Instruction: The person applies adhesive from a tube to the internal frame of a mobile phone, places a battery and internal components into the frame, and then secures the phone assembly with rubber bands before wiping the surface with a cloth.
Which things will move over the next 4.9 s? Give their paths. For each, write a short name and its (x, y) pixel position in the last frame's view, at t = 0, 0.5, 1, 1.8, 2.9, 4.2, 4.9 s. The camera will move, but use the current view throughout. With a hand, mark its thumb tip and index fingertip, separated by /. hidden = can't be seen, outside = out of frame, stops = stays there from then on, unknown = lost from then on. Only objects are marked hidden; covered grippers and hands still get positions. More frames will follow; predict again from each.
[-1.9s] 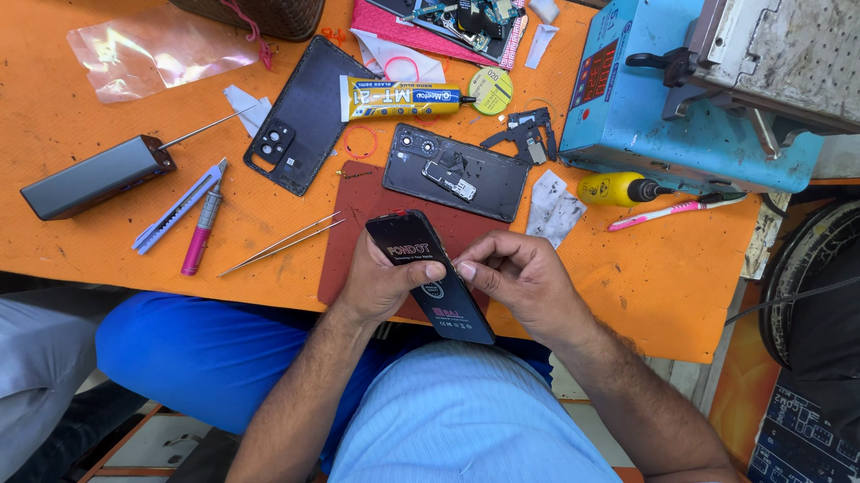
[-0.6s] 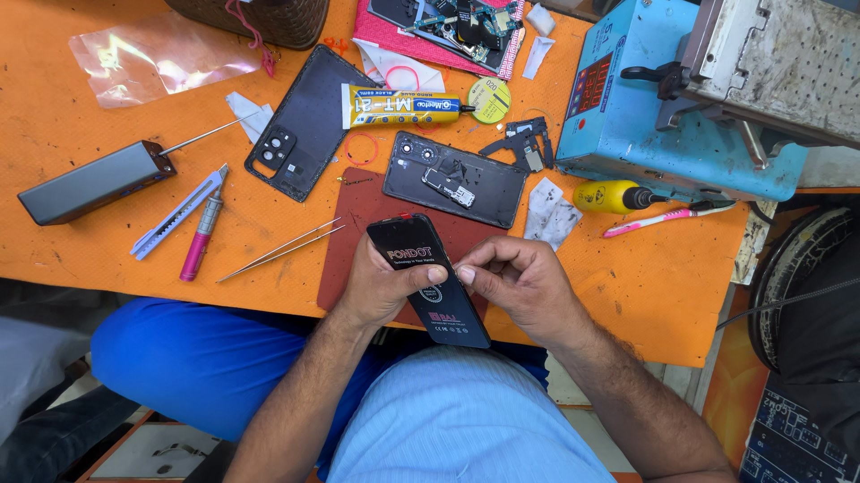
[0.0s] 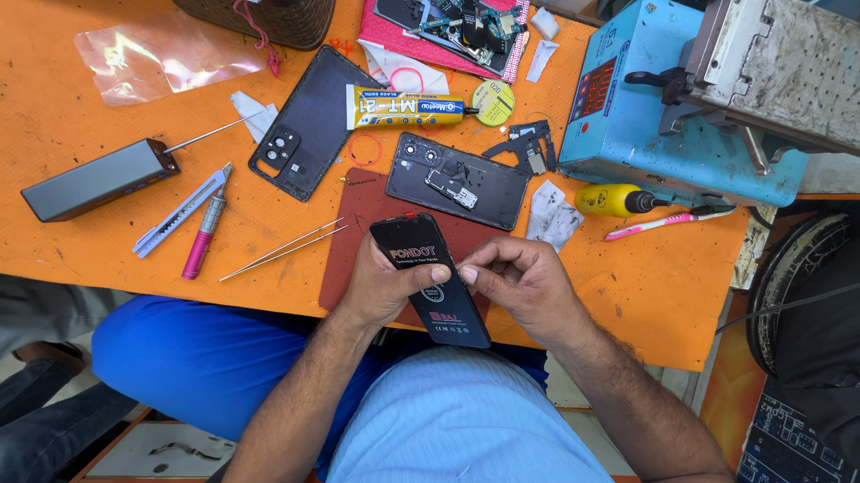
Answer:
smartphone with open back: (430, 280) (429, 280) (431, 279) (430, 278) (431, 278) (431, 269) (401, 284)
left hand: (445, 271)/(436, 260) (446, 271)/(437, 260) (446, 269)/(437, 256) (447, 267)/(438, 256) (448, 266)/(440, 255) (427, 298)/(413, 284) (411, 316)/(417, 301)
right hand: (468, 274)/(462, 272) (470, 273)/(464, 271) (470, 271)/(464, 269) (471, 269)/(465, 268) (472, 268)/(467, 268) (454, 306)/(457, 262) (451, 324)/(441, 294)

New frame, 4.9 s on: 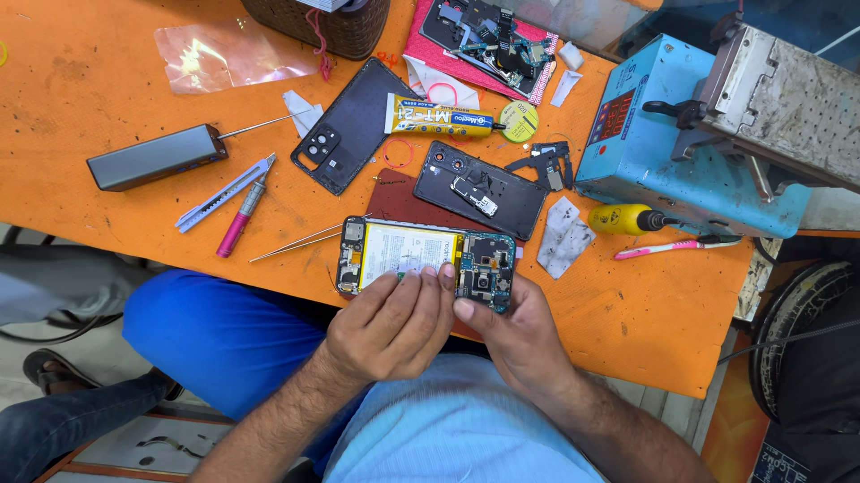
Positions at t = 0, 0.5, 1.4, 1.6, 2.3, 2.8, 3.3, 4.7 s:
smartphone with open back: (426, 263) (425, 285) (396, 309) (389, 309) (368, 319) (404, 328) (401, 339) (394, 290)
pink rubber band: (398, 153) (398, 153) (398, 153) (398, 153) hidden hidden (476, 281) (504, 308)
left hand: (435, 290)/(442, 275) (423, 332)/(414, 279) (399, 287)/(393, 285) (387, 284)/(387, 287) (357, 287)/(371, 282) (395, 298)/(415, 286) (406, 312)/(423, 307) (390, 267)/(404, 243)
right hand: (467, 306)/(459, 281) (449, 300)/(434, 293) (418, 311)/(411, 307) (422, 312)/(407, 296) (397, 165)/(397, 156) (431, 280)/(425, 267) (532, 256)/(518, 277) (590, 391)/(590, 402)

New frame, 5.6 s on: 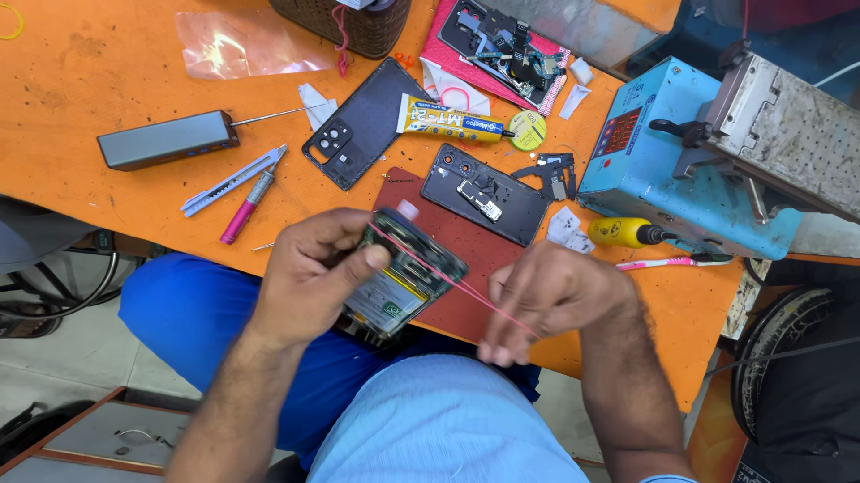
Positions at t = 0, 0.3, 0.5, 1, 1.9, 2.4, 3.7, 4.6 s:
smartphone with open back: (398, 279) (415, 261) (448, 265) (451, 279) (398, 274) (416, 325) (422, 308) (432, 323)
pink rubber band: (464, 286) (507, 271) (479, 269) (459, 272) (338, 260) hidden (388, 361) hidden
left hand: (392, 266)/(403, 236) (387, 245)/(394, 213) (423, 275)/(425, 240) (437, 294)/(446, 262) (336, 273)/(334, 243) (426, 330)/(416, 305) (419, 291)/(426, 256) (435, 325)/(445, 288)
right hand: (512, 332)/(508, 345) (629, 362)/(592, 296) (510, 339)/(483, 233) (478, 312)/(461, 262) (457, 269)/(452, 261) (434, 318)/(422, 310) (484, 257)/(484, 251) (546, 351)/(535, 276)

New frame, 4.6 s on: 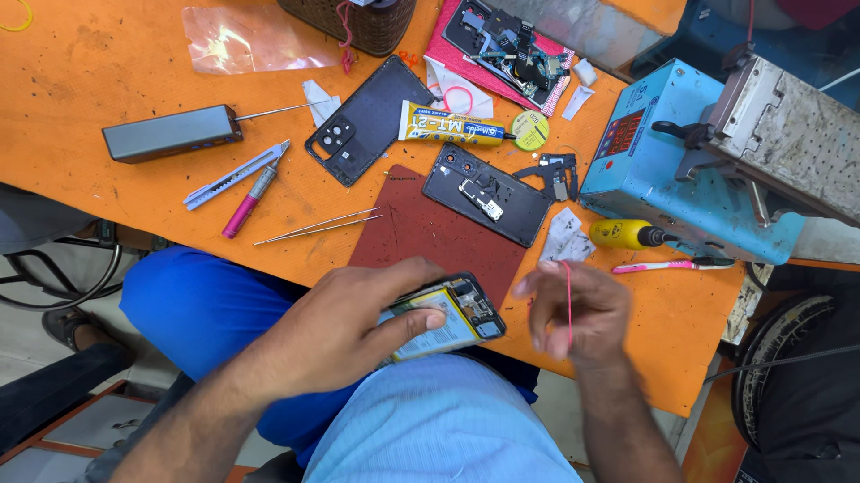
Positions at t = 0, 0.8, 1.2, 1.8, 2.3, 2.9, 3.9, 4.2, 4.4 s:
smartphone with open back: (433, 319) (391, 274) (457, 277) (405, 271) (459, 302) (413, 257) (408, 311) (401, 295) (402, 283)
pink rubber band: hidden (354, 334) (368, 330) (388, 325) (416, 317) (444, 309) (441, 284) (425, 257) (424, 235)
pink rubber band: (568, 303) (463, 298) (513, 322) (476, 300) (462, 301) (387, 230) (372, 355) (369, 349) (375, 341)
left hand: (436, 321)/(446, 285) (391, 270)/(397, 236) (421, 286)/(431, 248) (400, 270)/(404, 232) (429, 313)/(449, 280) (390, 245)/(382, 230) (390, 318)/(397, 302) (380, 301)/(389, 285) (380, 284)/(393, 272)
right hand: (548, 349)/(537, 273) (549, 409)/(512, 366) (568, 379)/(480, 219) (577, 368)/(537, 378) (449, 361)/(436, 266) (445, 289)/(443, 258) (499, 102)/(498, 92) (492, 103)/(499, 96) (502, 96)/(510, 90)

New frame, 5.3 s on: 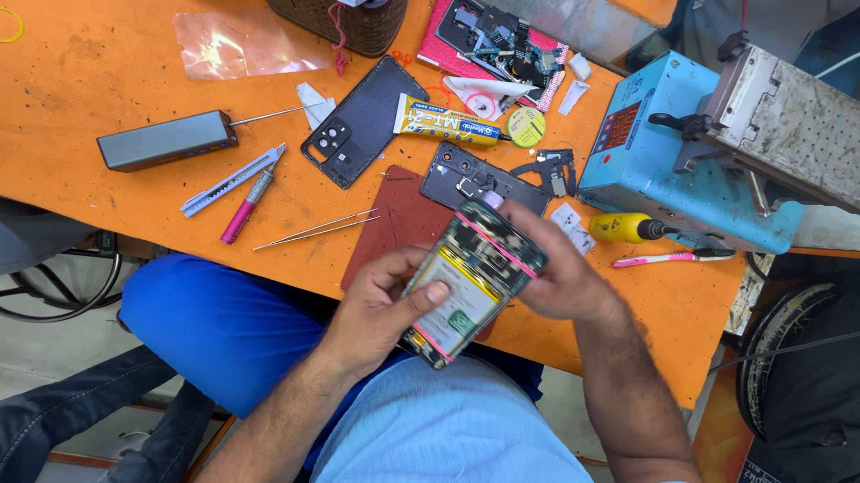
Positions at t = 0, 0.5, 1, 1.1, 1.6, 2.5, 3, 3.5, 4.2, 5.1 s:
smartphone with open back: (466, 283) (460, 299) (479, 386) (489, 406) (493, 410) (475, 351) (433, 273) (459, 288) (466, 319) (437, 266)
pink rubber band: (496, 246) (492, 268) (542, 403) (550, 437) (552, 440) (479, 308) (448, 250) (502, 288) hidden (448, 212)
pink rubber band: (430, 343) (415, 353) (409, 385) (410, 397) (408, 397) hidden hidden hidden hidden (423, 328)
orange rubber band: hidden hidden (614, 377) (586, 388) (507, 362) (481, 367) (484, 347) (539, 307) (458, 319) (434, 270)
left hand: (439, 292)/(450, 272) (430, 299)/(445, 280) (452, 376)/(472, 351) (458, 396)/(478, 366) (459, 406)/(473, 375) (424, 348)/(439, 331) (417, 298)/(428, 273) (420, 301)/(426, 269) (422, 332)/(440, 302) (416, 277)/(425, 259)
right hand: (493, 273)/(502, 225) (575, 306)/(571, 291) outside/(576, 353) (509, 477)/(554, 381) (471, 449)/(489, 353) (526, 441)/(425, 263) (536, 422)/(520, 419) (556, 379)/(481, 246) (443, 369)/(443, 306) (478, 294)/(488, 278)

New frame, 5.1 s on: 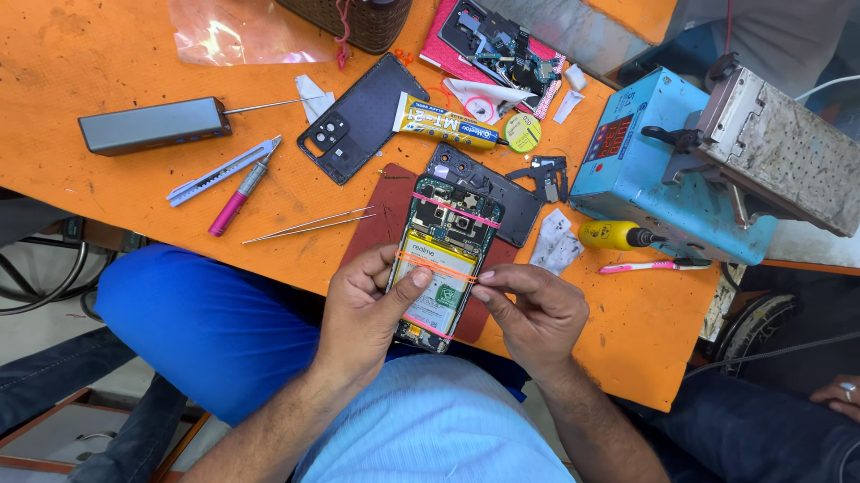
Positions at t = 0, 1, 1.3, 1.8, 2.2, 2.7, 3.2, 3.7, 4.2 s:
smartphone with open back: (442, 264) (464, 244) (420, 280) (393, 277) (411, 270) (414, 267) (441, 298) (463, 302) (478, 310)
pink rubber band: (456, 211) (489, 204) (420, 238) (383, 218) (408, 213) (407, 226) (442, 235) (471, 263) (488, 281)
pink rubber band: (426, 326) (440, 299) (421, 329) (402, 333) (414, 326) (426, 317) (443, 357) (456, 353) (463, 359)
orange rubber band: (438, 268) (445, 242) (428, 255) (399, 277) (423, 272) (433, 276) (455, 302) (475, 315) (483, 326)
orange rubber band: hidden hidden hidden hidden hidden (485, 191) (520, 263) (575, 288) (536, 286)
left hand: (422, 274)/(430, 256) (452, 297)/(439, 255) (424, 283)/(418, 253) (392, 274)/(395, 256) (396, 273)/(413, 249) (414, 277)/(421, 254) (439, 295)/(453, 273) (461, 314)/(467, 284) (471, 326)/(467, 300)
right hand: (481, 294)/(491, 278) (480, 253)/(461, 243) (451, 275)/(429, 262) (460, 108)/(455, 101) (454, 102)/(455, 95) (499, 200)/(499, 198) (595, 239)/(571, 262) (511, 384)/(554, 266) (485, 373)/(518, 244)

